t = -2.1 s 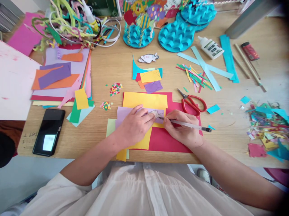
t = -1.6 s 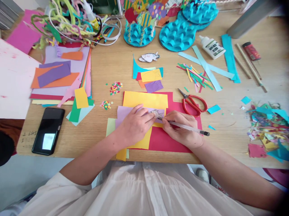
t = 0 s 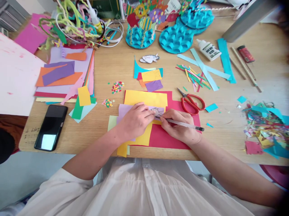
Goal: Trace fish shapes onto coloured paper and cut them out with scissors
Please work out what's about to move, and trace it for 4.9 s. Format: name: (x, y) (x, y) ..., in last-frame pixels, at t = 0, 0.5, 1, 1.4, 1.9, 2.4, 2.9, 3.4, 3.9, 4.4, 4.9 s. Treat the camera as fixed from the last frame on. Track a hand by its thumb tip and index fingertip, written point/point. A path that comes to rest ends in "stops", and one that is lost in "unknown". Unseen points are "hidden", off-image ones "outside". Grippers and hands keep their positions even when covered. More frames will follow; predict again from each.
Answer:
pen with black cap: (181, 123) (199, 116) (182, 116) (174, 117) (176, 116) (182, 114) (177, 118) (175, 116) stops
left hand: (148, 118)/(154, 118) (149, 118)/(154, 119) (144, 117)/(153, 119) (142, 115)/(152, 116) (140, 113)/(150, 114) (140, 113)/(149, 114) (141, 113)/(150, 115) (142, 113)/(151, 115) (141, 113)/(150, 115) (140, 113)/(148, 116) (144, 115)/(152, 116)
right hand: (162, 119)/(164, 123) (182, 104)/(177, 101) (166, 114)/(164, 108) (161, 119)/(160, 112) (164, 114)/(162, 110) (166, 113)/(166, 107) (163, 117)/(160, 112) stops

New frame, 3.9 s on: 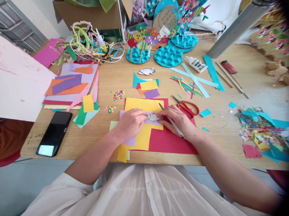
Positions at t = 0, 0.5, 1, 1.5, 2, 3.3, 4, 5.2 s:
left hand: (140, 118)/(149, 120) (139, 118)/(146, 121) (143, 120)/(151, 121) (146, 121)/(153, 122) stops
right hand: (160, 120)/(157, 117) (160, 121)/(157, 117) (160, 121)/(157, 117) (161, 121)/(159, 115) (162, 120)/(159, 115) (165, 116)/(159, 115) (164, 116)/(159, 113) (161, 117)/(159, 114)

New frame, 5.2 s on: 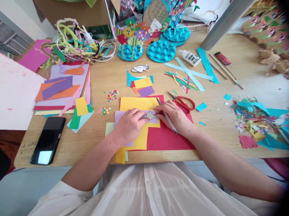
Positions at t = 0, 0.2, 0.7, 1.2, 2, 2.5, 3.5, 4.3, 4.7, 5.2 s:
pen with black cap: (167, 116) (167, 116) (167, 115) (167, 116) (181, 108) (176, 119) (181, 117) (142, 63) stops
small white fish template: (150, 115) (150, 115) (150, 115) (151, 114) (155, 104) (149, 110) (125, 97) (136, 69) stops
left hand: (142, 121)/(148, 121) (143, 121)/(148, 120) (143, 121)/(149, 120) (140, 121)/(149, 118) (137, 117)/(148, 105) (144, 113)/(142, 101) (124, 101)/(122, 91) (130, 107)/(128, 92) (131, 109)/(134, 98) (132, 110)/(135, 98)
right hand: (157, 115)/(154, 112) (157, 115)/(154, 112) (157, 114)/(154, 112) (156, 117)/(155, 113) (163, 109)/(167, 99) (160, 116)/(163, 109) (165, 111)/(164, 105) (138, 69)/(136, 66) (138, 71)/(139, 68) (143, 71)/(138, 68)

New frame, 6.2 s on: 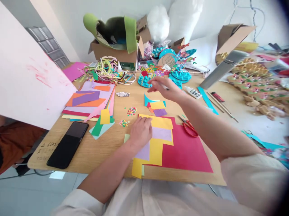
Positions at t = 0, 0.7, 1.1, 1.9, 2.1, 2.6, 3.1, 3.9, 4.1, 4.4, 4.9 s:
pen with black cap: (162, 85) (216, 138) (265, 118) (227, 126) (225, 126) (208, 136) hidden (192, 108) (196, 112) stops
lavender paper sheet: (149, 139) (149, 139) (149, 139) (149, 139) (150, 139) (152, 145) (161, 131) (146, 114) (146, 114) (150, 116) (149, 114)
red-handled scissors: (188, 127) (188, 127) (188, 127) (188, 127) (188, 127) (188, 127) (188, 127) (188, 127) (188, 127) (188, 126) (197, 120)
left hand: (148, 124)/(152, 122) (150, 126)/(153, 119) (154, 136)/(159, 127) (154, 136)/(159, 125) (154, 136)/(158, 124) (151, 129)/(160, 126) (155, 123)/(153, 115) (140, 111)/(135, 103) (140, 110)/(134, 102) (144, 112)/(137, 103) (140, 108)/(134, 99)
right hand: (149, 83)/(147, 86) (170, 125)/(167, 119) (189, 109)/(183, 103) (172, 121)/(170, 116) (172, 122)/(170, 116) (165, 132)/(161, 124) (179, 117)/(175, 111) (177, 105)/(169, 102) (182, 108)/(178, 105) (186, 122)/(187, 122) (194, 117)/(193, 120)

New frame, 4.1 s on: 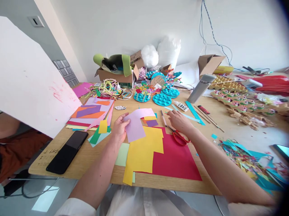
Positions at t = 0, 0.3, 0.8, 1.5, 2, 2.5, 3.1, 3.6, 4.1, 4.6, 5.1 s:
lavender paper sheet: (136, 122) (139, 124) (137, 122) (144, 126) (145, 126) (147, 129) (148, 131) (148, 134) (146, 131) (140, 127) (139, 124)
red-handled scissors: (178, 136) (176, 135) (179, 127) (164, 129) (165, 128) (166, 127) (165, 127) (166, 127) (162, 125) (151, 124) (151, 121)
left hand: (132, 120)/(128, 113) (134, 121)/(131, 114) (130, 117)/(127, 111) (138, 123)/(136, 118) (138, 123)/(136, 119) (141, 125)/(138, 121) (142, 127)/(140, 121) (143, 128)/(141, 122) (141, 126)/(139, 121) (135, 124)/(133, 119) (136, 124)/(133, 119)
right hand: (170, 119)/(167, 117) (175, 132)/(177, 132) (177, 126)/(178, 129) (155, 133)/(157, 139) (154, 132)/(158, 139) (155, 130)/(159, 137) (155, 130)/(157, 137) (156, 128)/(157, 136) (152, 125)/(154, 133) (144, 120)/(148, 129) (145, 118)/(148, 128)

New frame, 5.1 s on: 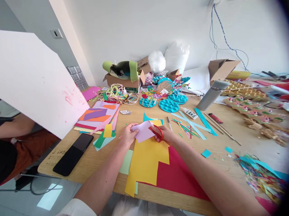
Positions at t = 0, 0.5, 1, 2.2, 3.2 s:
lavender paper sheet: (144, 131) (145, 134) (144, 134) (144, 135) (149, 150)
red-handled scissors: (156, 131) (157, 131) (157, 131) (159, 131) (176, 136)
left hand: (141, 130)/(138, 125) (140, 130)/(138, 124) (139, 131)/(139, 125) (139, 130)/(138, 125) (145, 142)/(147, 133)
right hand: (150, 125)/(154, 135) (151, 123)/(152, 134) (152, 124)/(152, 134) (153, 125)/(154, 135) (170, 137)/(178, 139)

